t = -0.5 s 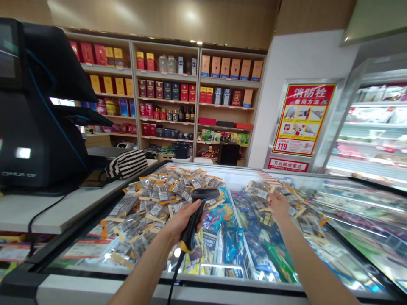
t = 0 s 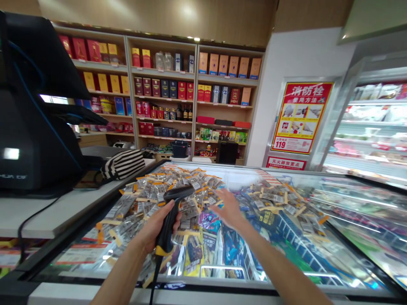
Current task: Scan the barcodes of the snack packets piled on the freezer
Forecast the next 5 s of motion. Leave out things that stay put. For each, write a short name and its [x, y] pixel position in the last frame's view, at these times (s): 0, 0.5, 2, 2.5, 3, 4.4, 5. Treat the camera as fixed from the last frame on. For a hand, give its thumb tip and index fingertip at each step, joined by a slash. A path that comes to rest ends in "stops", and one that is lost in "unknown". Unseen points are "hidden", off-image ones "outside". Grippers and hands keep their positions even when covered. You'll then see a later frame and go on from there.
black and yellow barcode scanner: [173, 211] [171, 218] [204, 219] [204, 218] [194, 207] [184, 212] [202, 217]
clear snack packet with orange ends: hidden [202, 208] [247, 194] [252, 193] hidden hidden hidden
clear snack packet with orange ends: hidden hidden hidden hidden hidden [223, 195] [246, 194]
left hand: [176, 203]/[181, 210] [173, 207]/[180, 214] [208, 213]/[208, 222] [207, 210]/[208, 220] [199, 199]/[203, 206] [188, 202]/[194, 209] [207, 208]/[208, 218]
right hand: [215, 208]/[218, 193] [200, 221]/[200, 201] [258, 197]/[256, 197] [262, 196]/[260, 195] unknown

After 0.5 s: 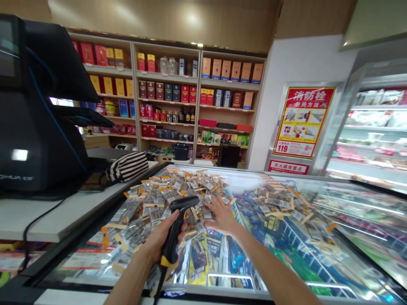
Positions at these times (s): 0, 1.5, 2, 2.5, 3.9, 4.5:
black and yellow barcode scanner: [177, 222] [212, 224] [212, 223] [202, 212] [192, 216] [210, 222]
clear snack packet with orange ends: [207, 212] [252, 198] [257, 197] hidden hidden hidden
clear snack packet with orange ends: hidden hidden hidden hidden [228, 199] [251, 198]
left hand: [180, 211]/[187, 218] [216, 218]/[217, 227] [216, 215]/[216, 225] [207, 203]/[211, 210] [196, 207]/[202, 213] [215, 213]/[216, 223]
right hand: [205, 225]/[204, 205] [264, 202]/[262, 201] [268, 200]/[265, 199] unknown

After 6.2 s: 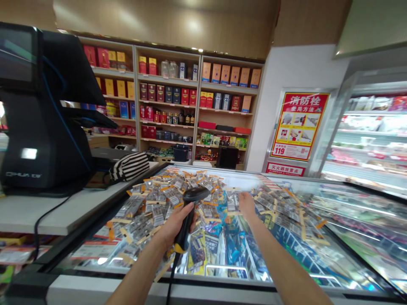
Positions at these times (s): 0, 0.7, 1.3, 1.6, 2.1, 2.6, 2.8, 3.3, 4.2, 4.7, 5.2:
black and yellow barcode scanner: [189, 212] [199, 212] [201, 214] [200, 216] [202, 220] [196, 210] [192, 210] [186, 213] [193, 216] [198, 220] [192, 213]
clear snack packet with orange ends: [233, 202] [243, 208] [236, 210] [244, 203] [246, 199] [275, 199] hidden hidden hidden hidden hidden
clear snack packet with orange ends: hidden hidden hidden hidden hidden hidden hidden [209, 212] [242, 199] [243, 199] [289, 204]
left hand: [194, 203]/[196, 211] [204, 205]/[206, 213] [205, 206]/[208, 214] [205, 209]/[207, 217] [207, 214]/[208, 223] [201, 203]/[201, 215] [197, 202]/[198, 212] [192, 205]/[192, 215] [197, 209]/[199, 219] [202, 212]/[202, 222] [197, 206]/[197, 217]
right hand: [242, 194]/[240, 194] [245, 220]/[244, 212] [247, 215]/[243, 213] [256, 201]/[253, 199] [257, 198]/[253, 195] [287, 201]/[288, 198] [274, 200]/[277, 196] [208, 214]/[218, 214] [250, 198]/[251, 194] [252, 197]/[252, 193] [298, 203]/[301, 199]

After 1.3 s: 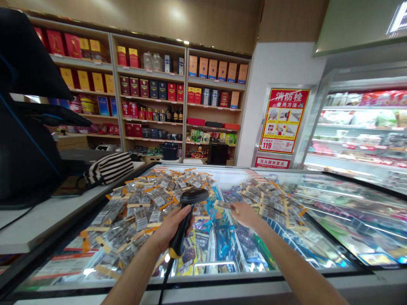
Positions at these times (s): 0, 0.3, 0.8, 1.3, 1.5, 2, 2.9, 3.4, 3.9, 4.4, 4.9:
black and yellow barcode scanner: [186, 214] [184, 217] [187, 221] [181, 211] [176, 211] [170, 215] [177, 218] [182, 222] [176, 215] [170, 218] [167, 218]
clear snack packet with orange ends: [225, 206] [233, 198] [234, 195] [262, 192] hidden hidden hidden hidden hidden hidden hidden
clear snack packet with orange ends: hidden hidden hidden hidden hidden [197, 211] [231, 195] [231, 195] [275, 196] hidden hidden
left hand: [190, 206]/[194, 214] [189, 209]/[193, 217] [192, 215]/[193, 224] [185, 203]/[186, 216] [182, 202]/[183, 213] [176, 206]/[176, 217] [182, 210]/[184, 220] [186, 213]/[187, 224] [181, 207]/[182, 218] [176, 209]/[175, 222] [173, 209]/[174, 219]
right hand: [235, 210]/[232, 209] [244, 196]/[241, 195] [245, 192]/[241, 190] [272, 193]/[273, 191] [261, 193]/[264, 190] [196, 212]/[207, 212] [238, 193]/[239, 190] [240, 193]/[240, 188] [283, 194]/[285, 191] [223, 201]/[226, 201] [224, 197]/[224, 196]

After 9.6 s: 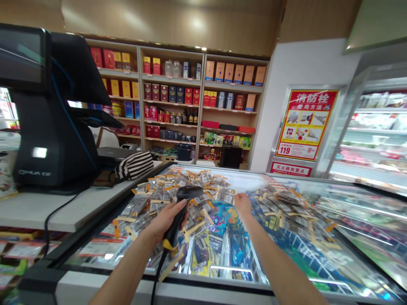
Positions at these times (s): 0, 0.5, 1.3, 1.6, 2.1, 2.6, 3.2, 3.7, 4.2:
black and yellow barcode scanner: [181, 210] [198, 214] [202, 212] [196, 209] [189, 209] [166, 214] [183, 220] [196, 220] [195, 213]
clear snack packet with orange ends: [226, 197] [244, 193] [248, 192] [279, 190] hidden hidden hidden hidden hidden
clear snack packet with orange ends: hidden hidden hidden hidden hidden [202, 213] [236, 193] [242, 193] hidden
left hand: [187, 200]/[187, 213] [202, 207]/[203, 217] [206, 205]/[208, 215] [201, 200]/[204, 207] [194, 199]/[195, 210] [172, 204]/[174, 213] [190, 210]/[190, 221] [201, 212]/[198, 227] [201, 205]/[201, 216]
right hand: [237, 196]/[235, 198] [257, 195]/[255, 196] [261, 194]/[259, 196] [289, 193]/[287, 193] [273, 193]/[273, 193] [209, 218]/[210, 223] [249, 193]/[246, 194] [256, 193]/[252, 194] unknown

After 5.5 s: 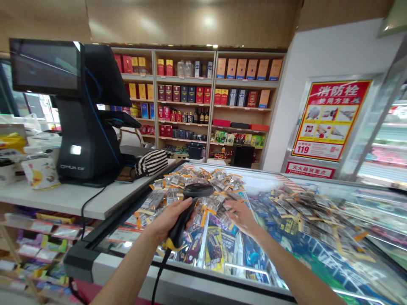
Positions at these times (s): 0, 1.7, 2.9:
black and yellow barcode scanner: [188, 208] [215, 213] [217, 215]
clear snack packet with orange ends: [221, 206] hidden [266, 193]
left hand: [192, 199]/[195, 208] [221, 205]/[222, 215] [223, 208]/[222, 217]

